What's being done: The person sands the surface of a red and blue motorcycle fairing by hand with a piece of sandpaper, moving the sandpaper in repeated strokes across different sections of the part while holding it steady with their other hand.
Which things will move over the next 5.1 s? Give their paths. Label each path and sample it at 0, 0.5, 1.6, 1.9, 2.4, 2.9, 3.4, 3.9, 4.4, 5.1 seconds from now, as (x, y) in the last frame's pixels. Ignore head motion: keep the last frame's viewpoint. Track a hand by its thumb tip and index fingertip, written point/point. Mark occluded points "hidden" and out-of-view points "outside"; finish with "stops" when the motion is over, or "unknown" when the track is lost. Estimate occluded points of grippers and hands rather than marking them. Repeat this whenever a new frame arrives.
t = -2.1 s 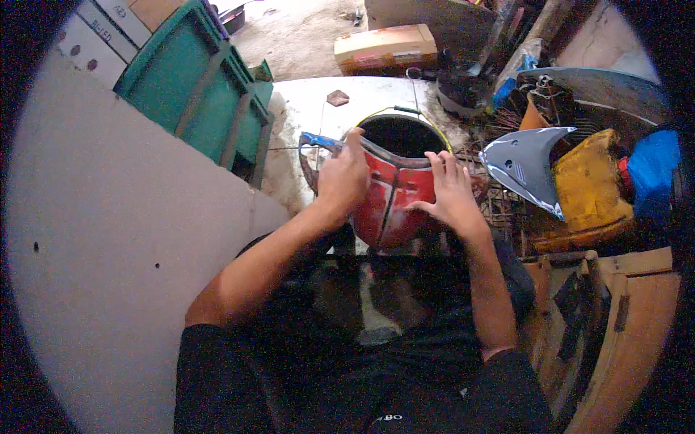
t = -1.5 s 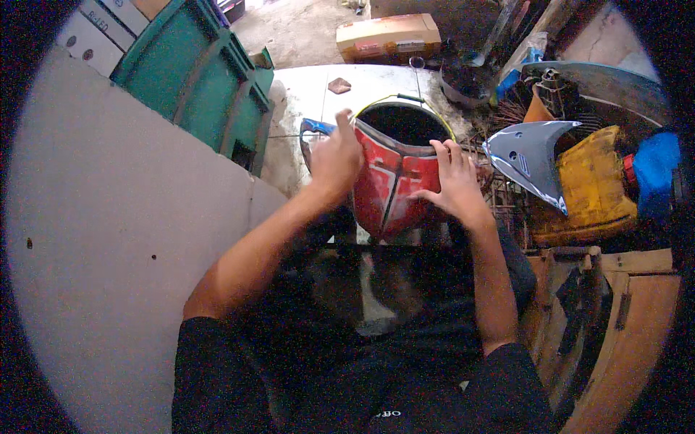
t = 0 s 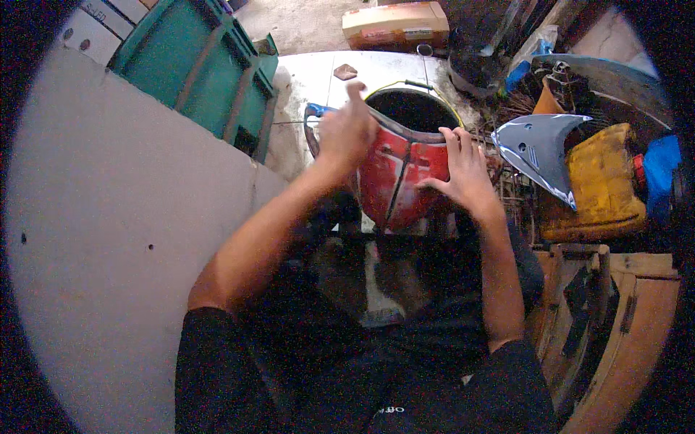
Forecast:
small worn sandpaper piece: (358, 90) (389, 123) (395, 116) (399, 122) (380, 122) (403, 123) (389, 129) (395, 102) (402, 136) (422, 130)
left hand: (366, 116)/(356, 93) (390, 149)/(385, 122) (394, 137)/(393, 118) (392, 144)/(393, 121) (375, 143)/(379, 118) (395, 141)/(400, 118) (383, 152)/(385, 132) (392, 130)/(393, 100) (396, 164)/(395, 131) (408, 147)/(416, 121)

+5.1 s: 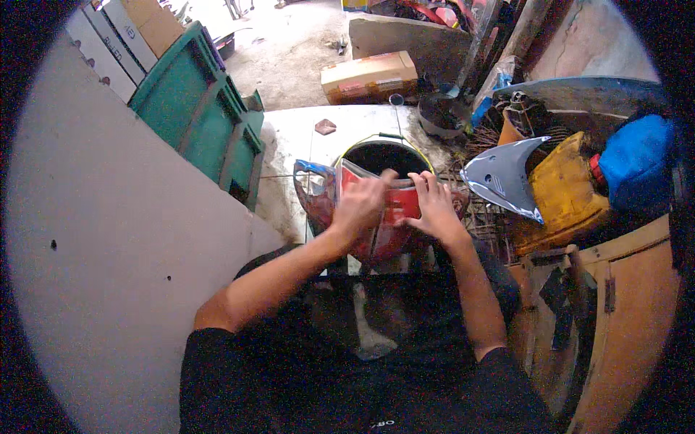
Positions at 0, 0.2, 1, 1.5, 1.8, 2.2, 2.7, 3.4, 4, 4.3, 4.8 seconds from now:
small worn sandpaper piece: (390, 177) (370, 165) (366, 202) (379, 230) (383, 230) (375, 224) (363, 223) (356, 210) (344, 202) (338, 192) (346, 213)
left hand: (380, 193)/(384, 170) (366, 179)/(368, 161) (392, 217)/(367, 179) (375, 224)/(356, 203) (376, 221)/(359, 215) (362, 212)/(355, 212) (369, 221)/(356, 212) (357, 230)/(353, 206) (357, 227)/(348, 202) (351, 216)/(341, 190) (361, 231)/(346, 207)
right hand: (402, 222)/(412, 173) (396, 223)/(407, 175) (392, 202)/(405, 171) (384, 203)/(401, 172) (385, 202)/(403, 171) (387, 198)/(404, 167) (388, 200)/(405, 169) stops

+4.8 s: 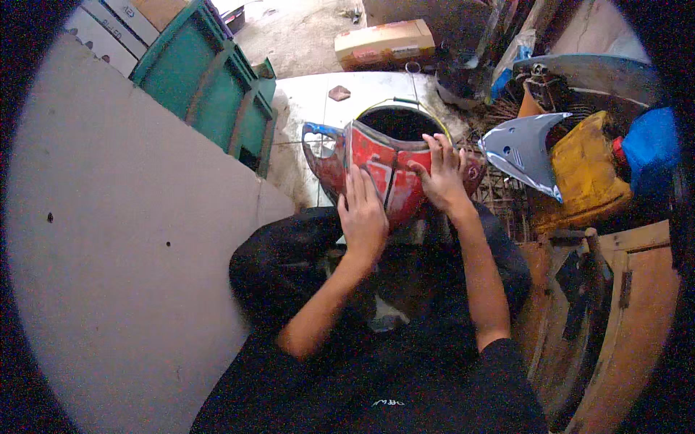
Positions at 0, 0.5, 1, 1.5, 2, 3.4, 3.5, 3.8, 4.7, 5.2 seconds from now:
small worn sandpaper piece: (361, 176) (364, 172) (365, 171) (373, 181) (365, 164) (572, 251) (573, 252) hidden hidden hidden
black sandpaper sheet with pale backing: hidden hidden hidden hidden hidden hidden hidden (575, 264) (377, 139) (373, 167)
left hand: (376, 196)/(360, 170) (395, 189)/(361, 165) (390, 188)/(360, 165) (394, 198)/(375, 174) (369, 167)/(363, 154) (554, 263)/(572, 247) (555, 261)/(572, 244) (565, 270)/(571, 258) (372, 165)/(376, 147) (385, 181)/(379, 156)
right hand: (411, 165)/(427, 135) (409, 165)/(429, 133) (408, 168)/(429, 135) (411, 166)/(432, 134) (410, 166)/(431, 133) (576, 309)/(587, 298) (576, 308)/(586, 297) (577, 304)/(586, 293) (442, 152)/(436, 138) (416, 162)/(415, 145)

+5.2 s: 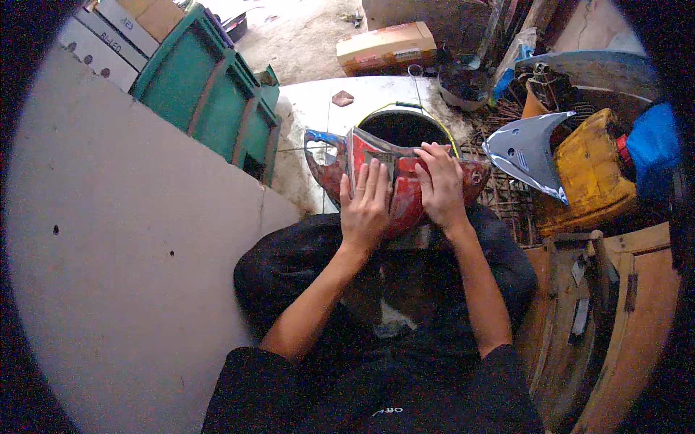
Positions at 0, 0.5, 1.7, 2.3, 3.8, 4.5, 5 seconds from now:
red and blue motorcycle fairing: (395, 181) (395, 180) (394, 188) (397, 167) (395, 182) stops
black sandpaper sheet with pale backing: (377, 174) (363, 154) (369, 167) (401, 184) (374, 163) (379, 182) (377, 170)
left hand: (390, 187)/(383, 163) (381, 179)/(372, 154) (339, 160)/(346, 162) (394, 183)/(398, 179) (386, 182)/(371, 154) (392, 195)/(379, 168) (385, 192)/(374, 164)
right hand: (420, 168)/(419, 150) (417, 172)/(419, 150) (411, 172)/(416, 146) (407, 177)/(408, 170) (415, 171)/(424, 145) (415, 172)/(423, 145) unknown

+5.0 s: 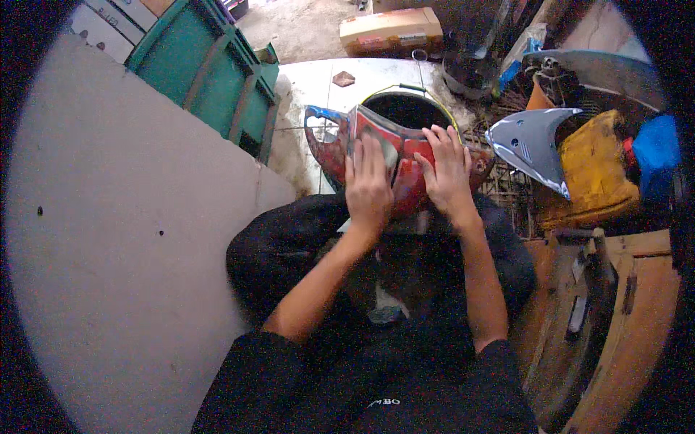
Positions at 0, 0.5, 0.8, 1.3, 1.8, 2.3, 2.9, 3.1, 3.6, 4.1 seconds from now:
black sandpaper sheet with pale backing: (378, 150) (375, 141) (383, 151) (391, 167) (390, 172) (388, 179) (374, 172) (370, 147) (384, 181) (363, 144)
left hand: (386, 173)/(376, 144) (395, 161)/(373, 134) (391, 163)/(382, 133) (396, 193)/(399, 163) (403, 187)/(394, 159) (402, 182)/(384, 167) (381, 168)/(370, 164) (378, 154)/(367, 149) (383, 175)/(378, 170) (377, 155)/(371, 152)

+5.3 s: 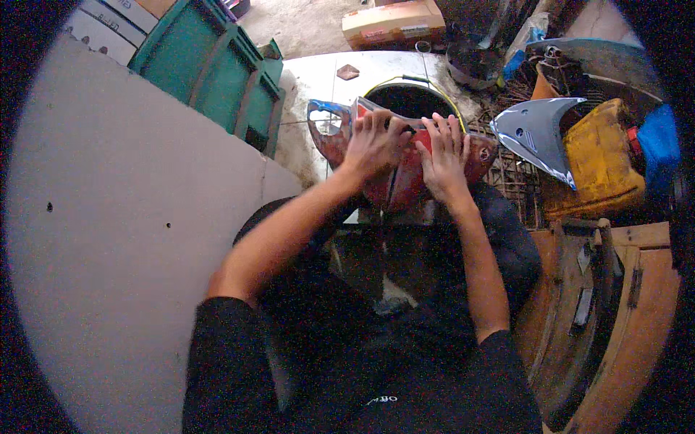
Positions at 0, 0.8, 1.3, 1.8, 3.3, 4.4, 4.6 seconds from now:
black sandpaper sheet with pale backing: (402, 129) (360, 104) (388, 125) (394, 131) (392, 133) (344, 113) (368, 118)
left hand: (400, 133)/(393, 118) (378, 116)/(371, 105) (383, 127)/(379, 113) (397, 139)/(393, 123) (395, 135)/(389, 125) (359, 113)/(349, 116) (374, 119)/(362, 118)

